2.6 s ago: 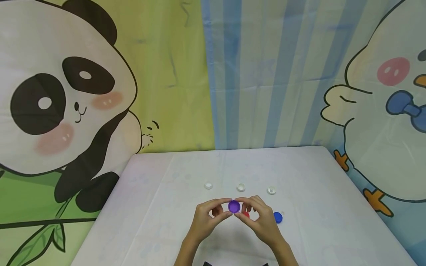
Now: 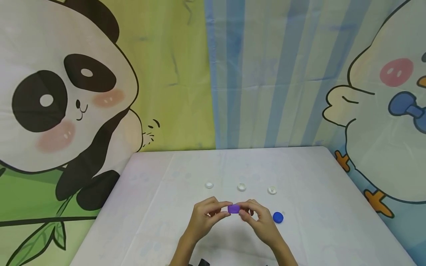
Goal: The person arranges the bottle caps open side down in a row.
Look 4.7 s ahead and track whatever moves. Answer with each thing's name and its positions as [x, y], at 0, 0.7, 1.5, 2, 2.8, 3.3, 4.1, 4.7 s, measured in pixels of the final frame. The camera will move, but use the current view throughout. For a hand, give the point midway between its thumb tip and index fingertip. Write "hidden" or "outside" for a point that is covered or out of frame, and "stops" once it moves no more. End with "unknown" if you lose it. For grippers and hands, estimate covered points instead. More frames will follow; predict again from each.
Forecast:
purple bottle cap: [234, 209] [234, 209] [228, 208] [214, 203] [207, 212] stops
left hand: [228, 211] [228, 212] [223, 211] [210, 206] [204, 214] [203, 216] [200, 185] [205, 185]
right hand: [236, 211] [235, 211] [228, 210] [213, 205] [206, 214] [209, 214] [214, 185] [210, 185]

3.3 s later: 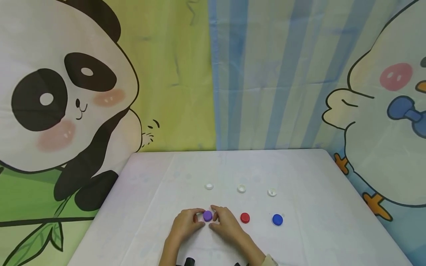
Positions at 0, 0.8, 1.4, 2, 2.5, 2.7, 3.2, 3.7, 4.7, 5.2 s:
plain white bottle cap: [209, 186] [209, 186] [209, 186] [212, 185] [221, 177] [225, 177] [234, 189] [242, 203] stops
left hand: [203, 218] [200, 186] [205, 186] [209, 186] [215, 178] [219, 178] [226, 191] [233, 206] [234, 202] [235, 208]
right hand: [209, 216] [214, 187] [210, 186] [212, 187] [220, 179] [223, 179] [232, 190] [240, 205] [242, 207] [240, 209]

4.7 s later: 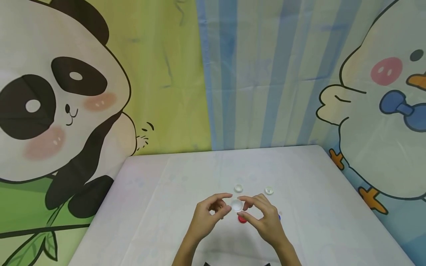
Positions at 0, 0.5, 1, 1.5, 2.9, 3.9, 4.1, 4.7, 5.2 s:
plain white bottle cap: [237, 205] [236, 208] [235, 209] [232, 203] [236, 208] [217, 183] [211, 181] [209, 188] [209, 190]
left hand: [230, 204] [231, 209] [230, 210] [227, 207] [229, 211] [212, 187] [207, 184] [205, 191] [206, 192]
right hand: [238, 208] [236, 210] [236, 211] [235, 212] [236, 210] [216, 187] [211, 183] [208, 190] [208, 192]

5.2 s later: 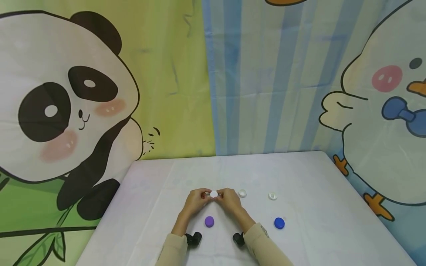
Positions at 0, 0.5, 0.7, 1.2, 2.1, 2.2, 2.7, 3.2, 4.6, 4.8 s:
white bottle cap with blue logo: [242, 193] [242, 193] [242, 193] [242, 193] [243, 193] [243, 194] [244, 191] [244, 188] [249, 204] [248, 205]
left hand: [210, 196] [207, 196] [205, 196] [231, 192] [239, 194] [239, 195] [241, 193] [241, 190] [243, 202] [243, 203]
right hand: [213, 196] [214, 196] [217, 194] [240, 186] [244, 195] [244, 196] [245, 193] [245, 191] [251, 206] [250, 207]

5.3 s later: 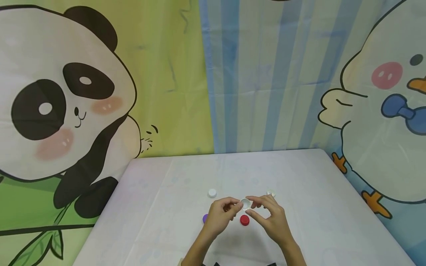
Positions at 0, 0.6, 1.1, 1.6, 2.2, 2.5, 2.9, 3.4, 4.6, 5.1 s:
white bottle cap with blue logo: [246, 204] [243, 203] [247, 206] [247, 207] [249, 204] [248, 205] [245, 199] [242, 193] [241, 199] [241, 199]
left hand: [241, 206] [239, 205] [243, 208] [244, 209] [244, 208] [244, 207] [243, 201] [239, 195] [238, 198] [258, 196]
right hand: [246, 207] [246, 206] [247, 206] [248, 207] [249, 207] [248, 208] [245, 202] [242, 194] [243, 200] [269, 186]

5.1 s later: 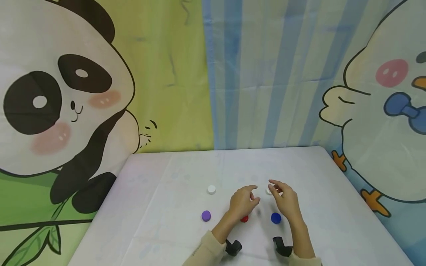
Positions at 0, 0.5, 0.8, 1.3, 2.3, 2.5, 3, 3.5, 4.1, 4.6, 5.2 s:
white bottle cap with print inside: [269, 191] [269, 191] [269, 191] [270, 193] [275, 185] [277, 182] [269, 196] [265, 201] [260, 202] [257, 195] [261, 204]
left hand: [257, 194] [264, 194] [266, 193] [268, 197] [273, 187] [274, 183] [266, 198] [259, 200] [256, 203] [253, 198] [257, 204]
right hand: [269, 184] [278, 190] [275, 192] [273, 194] [278, 187] [278, 185] [272, 198] [267, 202] [261, 205] [264, 201] [263, 206]

